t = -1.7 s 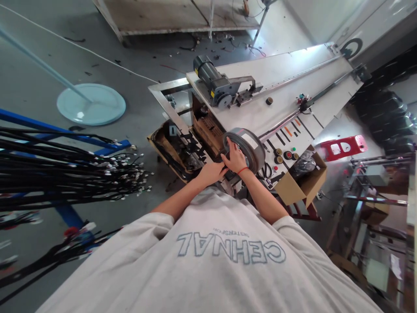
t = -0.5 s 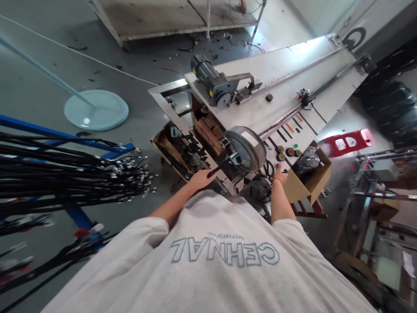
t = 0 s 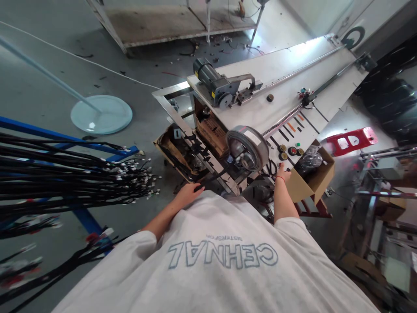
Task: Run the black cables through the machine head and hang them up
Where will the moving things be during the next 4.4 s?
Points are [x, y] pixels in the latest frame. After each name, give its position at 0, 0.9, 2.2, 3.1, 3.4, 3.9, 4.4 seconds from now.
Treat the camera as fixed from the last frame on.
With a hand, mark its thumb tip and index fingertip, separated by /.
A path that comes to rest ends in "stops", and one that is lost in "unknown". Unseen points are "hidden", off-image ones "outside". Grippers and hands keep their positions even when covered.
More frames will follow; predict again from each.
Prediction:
black cable harness: [214, 177] [224, 171] stops
left hand: [204, 188]/[202, 191] [226, 174]/[224, 177] stops

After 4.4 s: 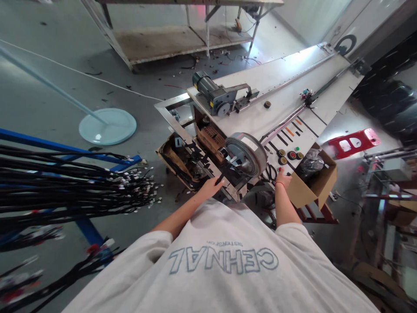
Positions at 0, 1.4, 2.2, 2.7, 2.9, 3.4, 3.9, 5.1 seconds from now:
left hand: [224, 181]/[222, 186] [219, 178]/[217, 180] [210, 185]/[207, 190] [218, 179]/[216, 184] [219, 181]/[217, 185] [220, 182]/[218, 186] [221, 184]/[221, 185] [221, 179]/[219, 182]

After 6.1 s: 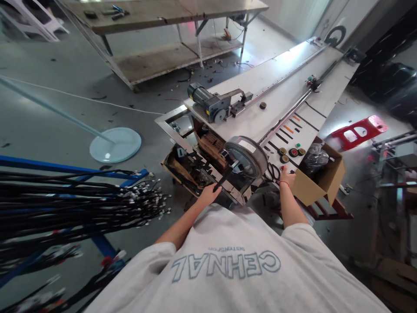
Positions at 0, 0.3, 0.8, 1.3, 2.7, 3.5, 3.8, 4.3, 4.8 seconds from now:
left hand: [221, 187]/[221, 191] [222, 188]/[221, 192] [217, 193]/[216, 198] [218, 192]/[217, 197] [219, 184]/[218, 186] [217, 190]/[215, 191] [213, 201]/[212, 201] [219, 188]/[219, 196] [221, 191]/[222, 198]

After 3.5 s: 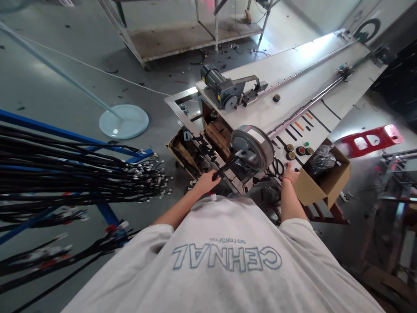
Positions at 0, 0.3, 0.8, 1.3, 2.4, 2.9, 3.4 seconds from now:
black cable harness: [225, 167] [222, 171] [228, 170] [229, 170] [231, 168] [247, 157] [261, 177]
left hand: [219, 178]/[217, 178] [214, 188]/[212, 188] [222, 175]/[220, 184] [223, 179]/[223, 186] [236, 160]/[233, 171] [247, 162]/[241, 161] [233, 147]/[227, 145]
right hand: [290, 162]/[294, 172] [290, 163]/[294, 172] [290, 163]/[294, 172] [290, 163]/[294, 172] [261, 121]/[259, 130] [272, 155]/[272, 157] [264, 168]/[248, 182]

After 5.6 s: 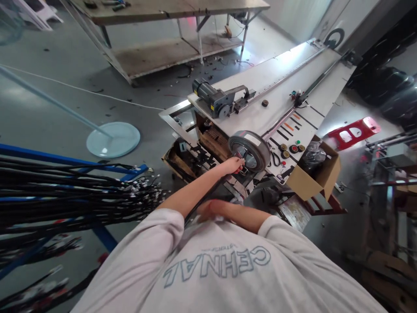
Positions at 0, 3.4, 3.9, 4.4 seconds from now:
black cable harness: hidden hidden outside [214, 202]
right hand: [201, 220]/[207, 215] outside [199, 215]/[207, 210] [233, 200]/[233, 213]

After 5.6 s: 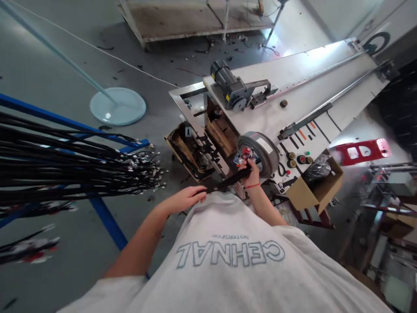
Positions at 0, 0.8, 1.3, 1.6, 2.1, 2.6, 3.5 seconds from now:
black cable harness: [225, 183] [238, 158] [238, 162] [239, 161] [236, 163] stops
left hand: [209, 197]/[206, 203] [238, 161]/[236, 167] [239, 165]/[237, 171] [238, 165]/[237, 171] [234, 168]/[235, 173] [233, 167]/[234, 170] [233, 165]/[233, 170]
right hand: [248, 160]/[246, 161] [247, 166]/[248, 164] [245, 168]/[247, 165] [246, 167]/[247, 166] [248, 166]/[249, 161] [242, 167]/[250, 161] [241, 166]/[245, 166]

